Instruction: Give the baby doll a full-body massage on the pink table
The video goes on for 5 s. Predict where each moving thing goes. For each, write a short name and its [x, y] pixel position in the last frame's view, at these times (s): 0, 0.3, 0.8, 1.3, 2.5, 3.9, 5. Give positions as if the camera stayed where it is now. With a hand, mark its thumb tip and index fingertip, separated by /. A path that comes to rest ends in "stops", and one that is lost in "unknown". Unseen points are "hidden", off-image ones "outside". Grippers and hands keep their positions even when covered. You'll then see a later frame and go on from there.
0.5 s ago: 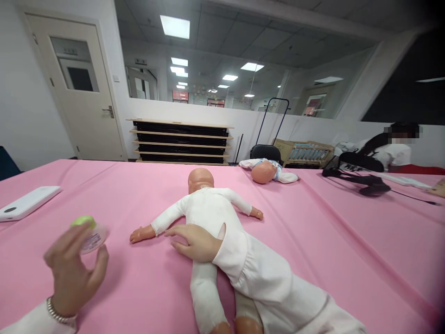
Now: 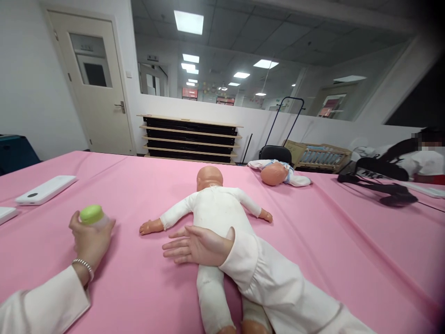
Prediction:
baby doll with white cloth body: [219, 215] [219, 215] [219, 215] [219, 215] [219, 215] [218, 217] [221, 229]
small clear bottle with green cap: [96, 225] [99, 215] [148, 253] hidden [133, 235] stops
left hand: [115, 220]/[76, 211] [114, 224]/[87, 211] [137, 259]/[159, 266] unknown
right hand: [182, 226]/[168, 239] [187, 217]/[171, 238] [181, 225]/[168, 248] [179, 233]/[163, 254] [199, 207]/[165, 228] [219, 202]/[217, 200] [216, 203]/[210, 202]

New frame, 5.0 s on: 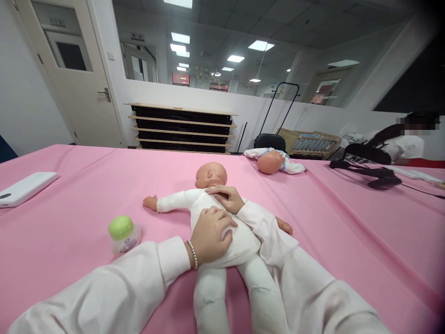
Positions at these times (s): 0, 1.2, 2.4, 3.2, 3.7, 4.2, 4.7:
baby doll with white cloth body: [220, 221] [217, 220] [217, 214] [216, 214] [216, 214] [212, 214] [212, 213]
left hand: [230, 230]/[236, 227] [227, 242]/[231, 241] [230, 231]/[238, 221] [219, 228]/[233, 231] [231, 224]/[231, 231] [207, 199]/[214, 191] [191, 197]/[194, 184]
right hand: [214, 194]/[207, 193] [215, 201]/[203, 203] [212, 194]/[203, 187] [207, 202]/[200, 205] [219, 195]/[213, 200] [219, 196]/[210, 186] [228, 203]/[223, 190]

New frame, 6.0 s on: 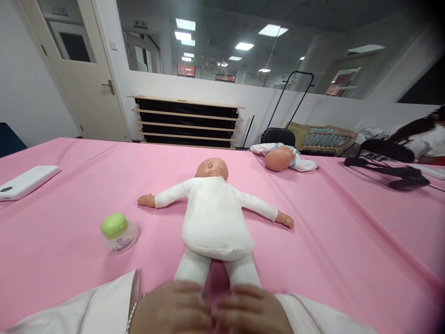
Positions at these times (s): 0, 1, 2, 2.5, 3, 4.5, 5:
left hand: outside/[222, 330] outside outside/[222, 322] outside outside [211, 241]/[224, 229] [202, 229]/[215, 220]
right hand: outside/[215, 324] outside outside/[219, 324] outside/[216, 330] outside [221, 204]/[212, 193] [218, 203]/[210, 192]

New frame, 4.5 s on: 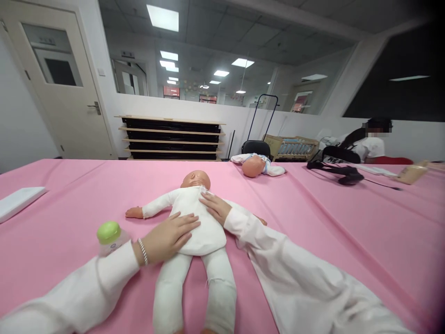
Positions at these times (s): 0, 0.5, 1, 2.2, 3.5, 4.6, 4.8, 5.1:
left hand: [195, 234]/[206, 224] [188, 225]/[199, 218] [185, 248]/[196, 231] [198, 209]/[199, 211] [197, 221]/[194, 222] [193, 216]/[192, 219] [194, 212]/[193, 215] [195, 213]/[195, 217]
right hand: [204, 206]/[196, 197] [202, 205]/[194, 197] [231, 223]/[224, 222] [209, 212]/[205, 208] [199, 225]/[204, 223] [202, 216]/[200, 213] [199, 213]/[198, 213] [201, 209]/[200, 212]

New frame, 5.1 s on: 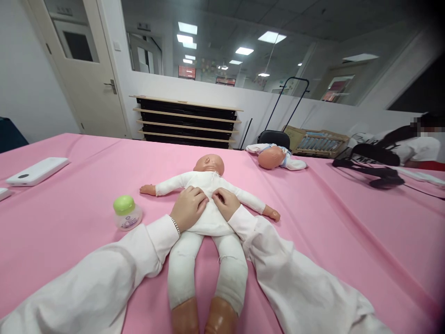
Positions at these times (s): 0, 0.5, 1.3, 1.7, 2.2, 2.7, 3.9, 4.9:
left hand: [208, 199]/[207, 203] [209, 199]/[209, 192] [202, 195]/[203, 193] [212, 206]/[206, 206] [220, 220]/[215, 223] stops
right hand: [214, 196]/[212, 199] [210, 198]/[209, 190] [215, 197]/[213, 188] [214, 196]/[210, 198] [205, 202]/[205, 195] [211, 199]/[206, 202] [206, 202]/[205, 195] [211, 199]/[207, 202]

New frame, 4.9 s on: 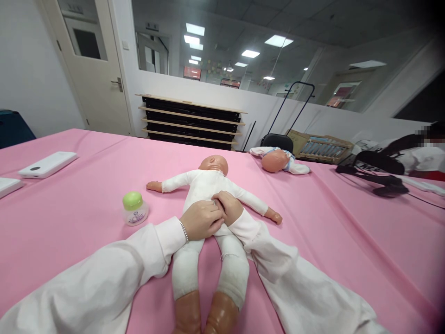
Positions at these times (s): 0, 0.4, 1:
left hand: [223, 218]/[218, 222] [223, 218]/[218, 222] [214, 206]/[216, 204]

